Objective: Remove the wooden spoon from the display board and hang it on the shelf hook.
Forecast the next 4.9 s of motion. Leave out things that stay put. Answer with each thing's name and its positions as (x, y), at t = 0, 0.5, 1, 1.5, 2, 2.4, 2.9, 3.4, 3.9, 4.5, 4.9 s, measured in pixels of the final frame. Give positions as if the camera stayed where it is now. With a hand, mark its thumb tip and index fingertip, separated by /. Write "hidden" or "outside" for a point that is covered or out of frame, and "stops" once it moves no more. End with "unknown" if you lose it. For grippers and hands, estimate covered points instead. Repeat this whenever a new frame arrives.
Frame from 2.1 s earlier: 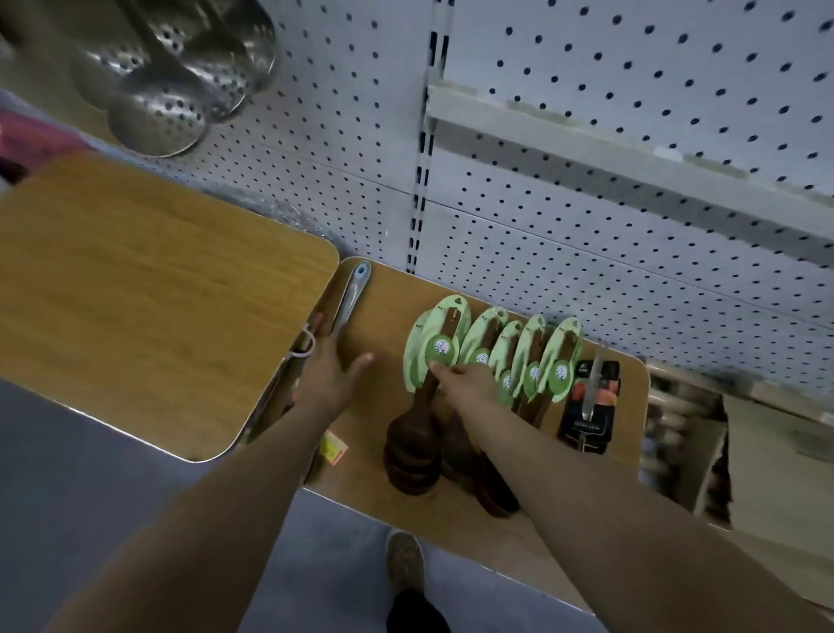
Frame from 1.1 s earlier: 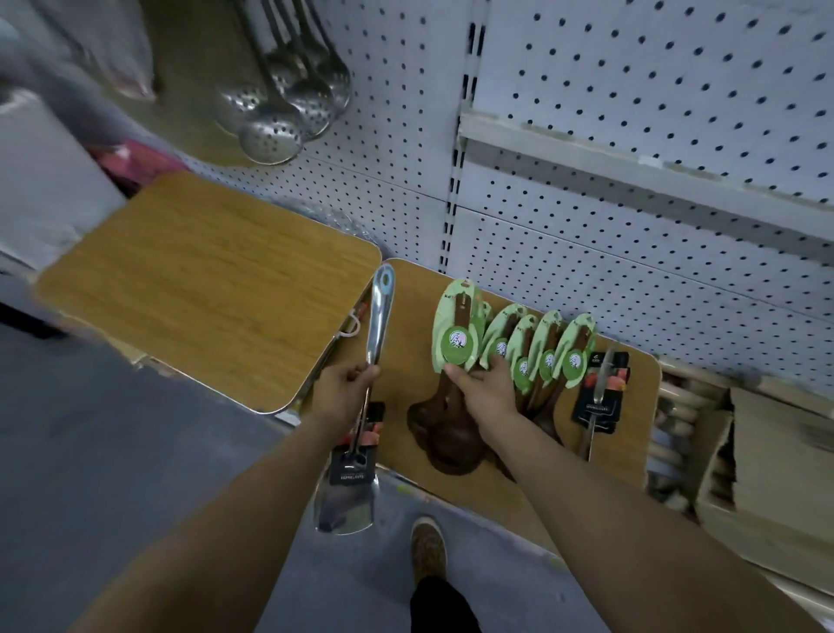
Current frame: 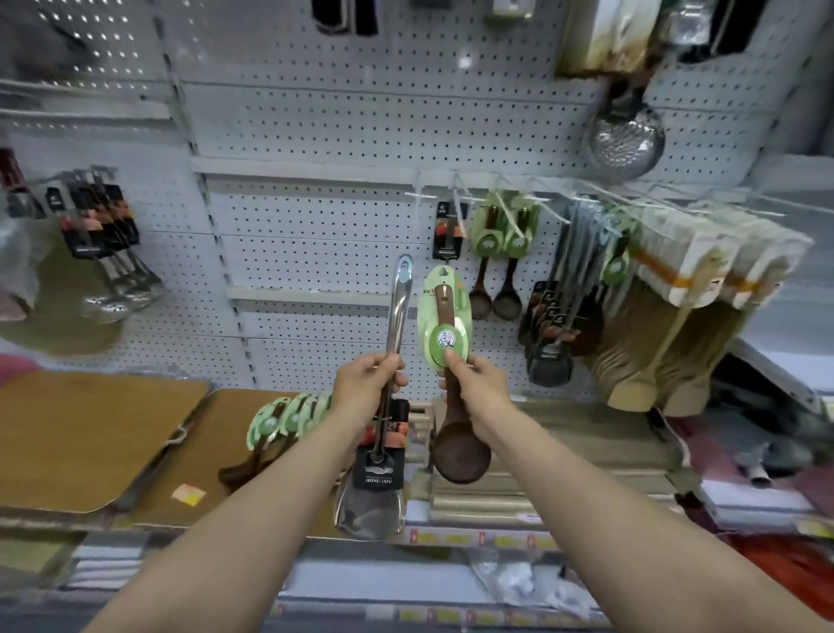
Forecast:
steel spatula with black label: (387, 398) (560, 392) (609, 358) (597, 341) (599, 334) (595, 337) (583, 337) (579, 325) (585, 307) stops
wooden spoon with green card: (452, 375) (651, 374) (716, 357) (705, 335) (696, 325) (692, 324) (693, 325) (705, 329) (634, 332) (579, 308) (546, 291)
left hand: (396, 358)/(403, 365) (567, 361)/(572, 368) (621, 328)/(625, 333) (612, 318)/(617, 328) (613, 318)/(618, 322) (611, 319)/(617, 323) (601, 311)/(606, 317) (599, 303)/(588, 305) (598, 274)/(587, 275) (559, 259)/(551, 261) (541, 253)/(535, 252)
right hand: (443, 351)/(444, 359) (625, 349)/(618, 354) (686, 333)/(676, 340) (680, 314)/(668, 320) (674, 307)/(661, 311) (670, 307)/(658, 313) (670, 308)/(657, 313) (683, 310)/(669, 316) (599, 315)/(593, 321) (558, 296)/(551, 307) (530, 290)/(527, 296)

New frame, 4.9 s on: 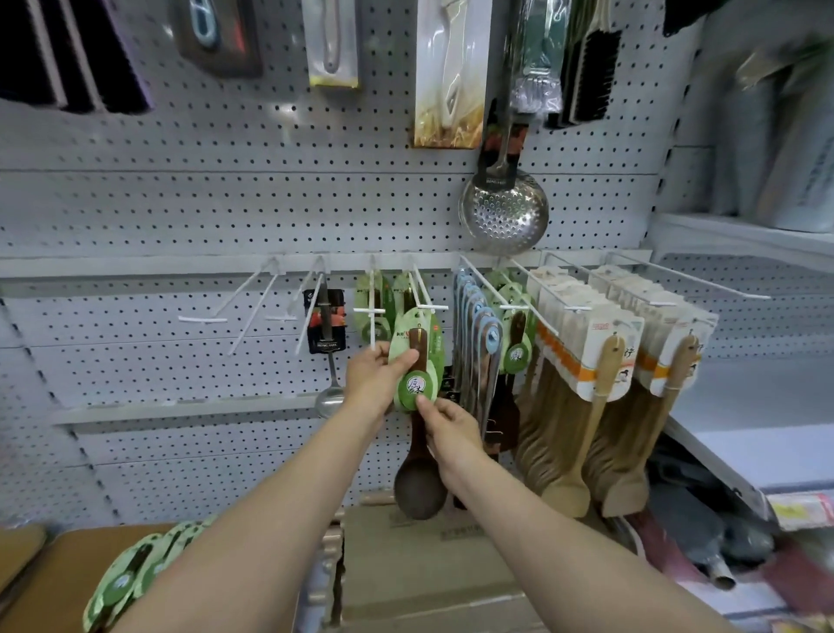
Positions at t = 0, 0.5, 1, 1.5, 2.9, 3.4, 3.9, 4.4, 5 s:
wooden spoon with green card: (418, 411) (416, 378) (417, 371) (411, 357) stops
wooden spoon with green card: hidden hidden hidden hidden (215, 577) (215, 577) (211, 575) (164, 568) (74, 602)
wooden spoon with green card: hidden hidden hidden hidden (168, 603) (168, 603) (167, 602) (135, 597) (39, 620)
left hand: (415, 356)/(409, 353) (412, 328)/(405, 327) (407, 329)/(400, 329) (300, 441)/(271, 402) (26, 542)/(19, 529) (150, 602)/(149, 611) (180, 577)/(189, 598) (123, 595)/(138, 604) (25, 609)/(42, 605)
right hand: (412, 399)/(413, 402) (414, 363)/(421, 369) (412, 363)/(428, 368) (343, 448)/(365, 412) (91, 540)/(138, 510) (196, 581)/(212, 591) (203, 593)/(203, 600) (153, 602)/(162, 595) (90, 624)/(141, 577)

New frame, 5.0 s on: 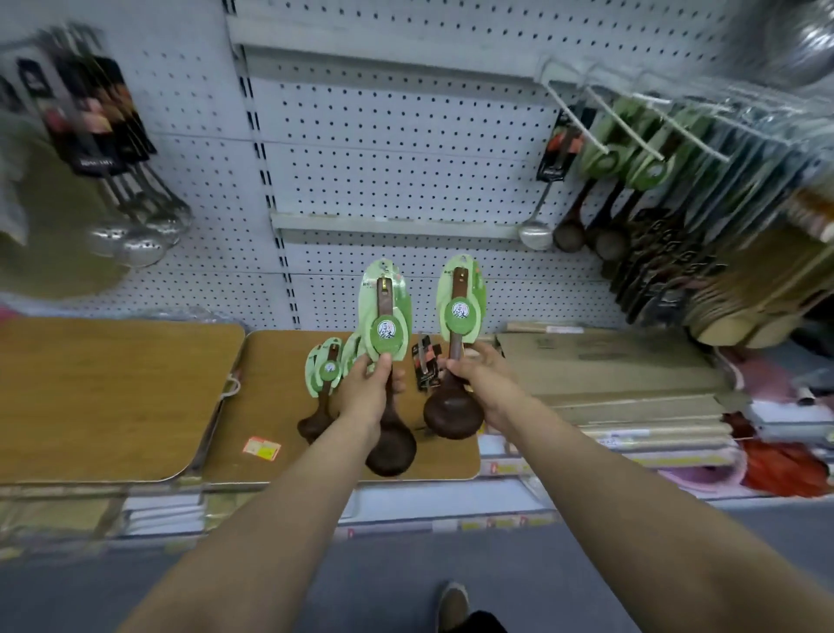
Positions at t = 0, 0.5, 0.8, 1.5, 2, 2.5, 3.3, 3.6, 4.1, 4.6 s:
wooden spoon with green card: (456, 347) (597, 322) (711, 297) outside (774, 209) (809, 185) (809, 185) hidden hidden hidden
wooden spoon with green card: (387, 365) (503, 331) (589, 320) (675, 302) (664, 300) (699, 304) (786, 281) (784, 258) (731, 225) (716, 211)
left hand: (386, 355)/(388, 356) (497, 312)/(500, 319) (577, 298)/(579, 305) (656, 284)/(652, 291) (644, 285)/(639, 295) (673, 290)/(669, 297) (735, 270)/(731, 274) (731, 252)/(726, 254) (688, 227)/(688, 228) (684, 210)/(675, 215)
right hand: (445, 367)/(459, 343) (568, 315)/(558, 314) (651, 283)/(640, 290) (745, 251)/(723, 258) (696, 209)/(682, 218) (705, 222)/(677, 239) (774, 202)/(754, 219) (775, 184)/(759, 199) (719, 172)/(700, 182) (699, 166)/(682, 176)

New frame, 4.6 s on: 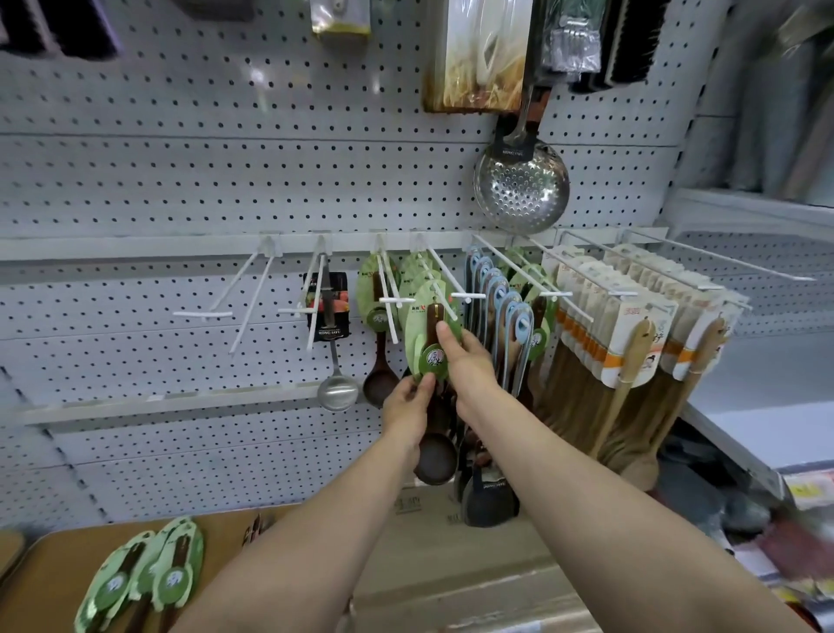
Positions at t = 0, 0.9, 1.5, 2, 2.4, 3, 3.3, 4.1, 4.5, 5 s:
wooden spoon with green card: (435, 384) (435, 364) stops
wooden spoon with green card: (169, 604) (169, 604) (169, 604) (169, 604) (169, 604) (153, 621) (132, 632) (224, 603) (417, 509) (412, 454)
wooden spoon with green card: (143, 600) (143, 600) (143, 600) (143, 600) (143, 600) (124, 622) outside outside (271, 569) (326, 518)
left hand: (436, 372)/(438, 374) (90, 456)/(79, 406) outside (54, 590)/(53, 583) (135, 601)/(135, 614) (127, 594)/(144, 600) outside (72, 612)/(107, 619) (269, 517)/(291, 524) (328, 477)/(337, 477)
right hand: (435, 325)/(437, 331) (162, 461)/(192, 393) outside/(55, 446) (110, 568)/(160, 552) (163, 582)/(180, 588) (137, 598)/(148, 613) (113, 603)/(147, 608) (212, 551)/(236, 547) (402, 463)/(417, 459) (401, 428)/(414, 420)

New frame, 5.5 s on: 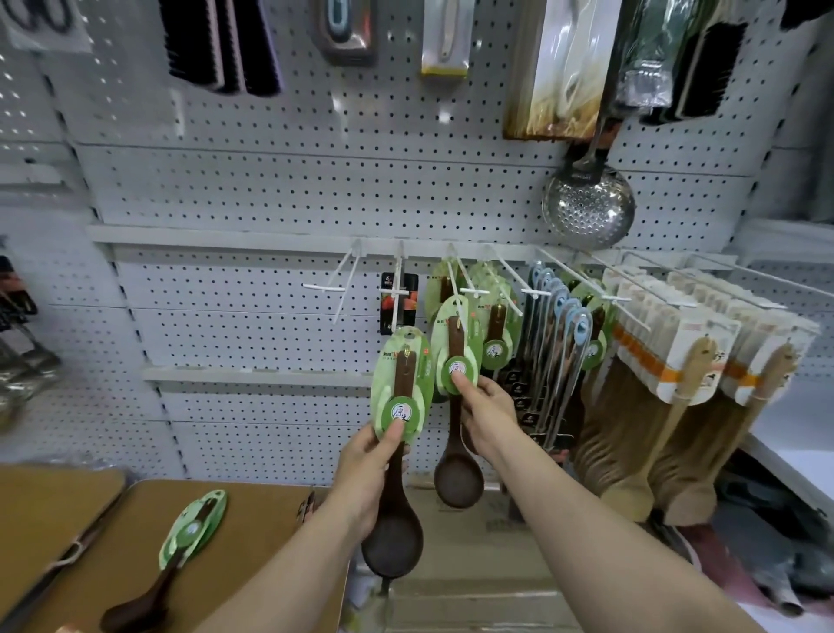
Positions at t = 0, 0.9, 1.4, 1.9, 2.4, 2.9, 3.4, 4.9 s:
wooden spoon with green card: (456, 398) (452, 327) hidden hidden hidden hidden hidden hidden
wooden spoon with green card: (396, 450) (439, 458) (467, 453) (456, 434) (446, 391) (445, 382) (444, 366) (444, 366)
left hand: (401, 422)/(407, 422) (447, 434)/(449, 434) (473, 428)/(477, 425) (462, 412)/(467, 409) (450, 370)/(453, 373) (446, 361)/(448, 367) (373, 392)/(353, 386) (101, 490)/(92, 480)
right hand: (449, 376)/(456, 376) (478, 361)/(462, 376) (470, 387)/(469, 386) (461, 374)/(460, 371) (449, 338)/(452, 337) (449, 330)/(454, 335) (411, 383)/(430, 392) (155, 480)/(188, 462)

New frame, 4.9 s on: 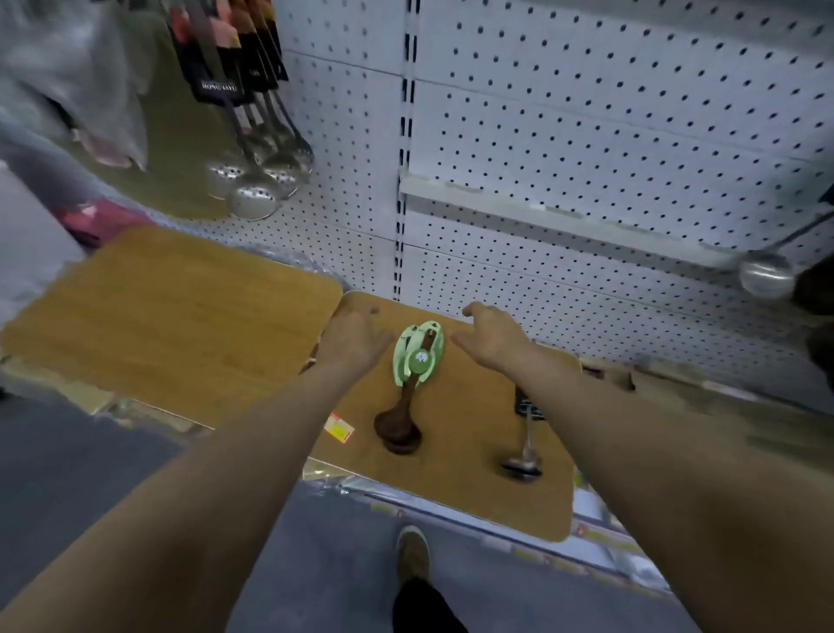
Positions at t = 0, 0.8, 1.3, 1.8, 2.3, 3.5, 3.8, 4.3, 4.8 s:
wooden spoon with green card: (410, 384) (413, 378) (415, 404) (482, 443) outside outside outside outside outside
wooden spoon with green card: (401, 389) (401, 389) (402, 405) (418, 455) (613, 536) outside outside outside outside
left hand: (397, 330)/(374, 311) (402, 352)/(397, 371) (406, 383)/(398, 395) (419, 418)/(413, 434) (642, 487)/(625, 490) outside outside outside outside
right hand: (448, 330)/(466, 312) (413, 366)/(420, 373) (413, 393)/(420, 395) (478, 412)/(483, 414) (808, 493)/(773, 479) outside outside outside outside

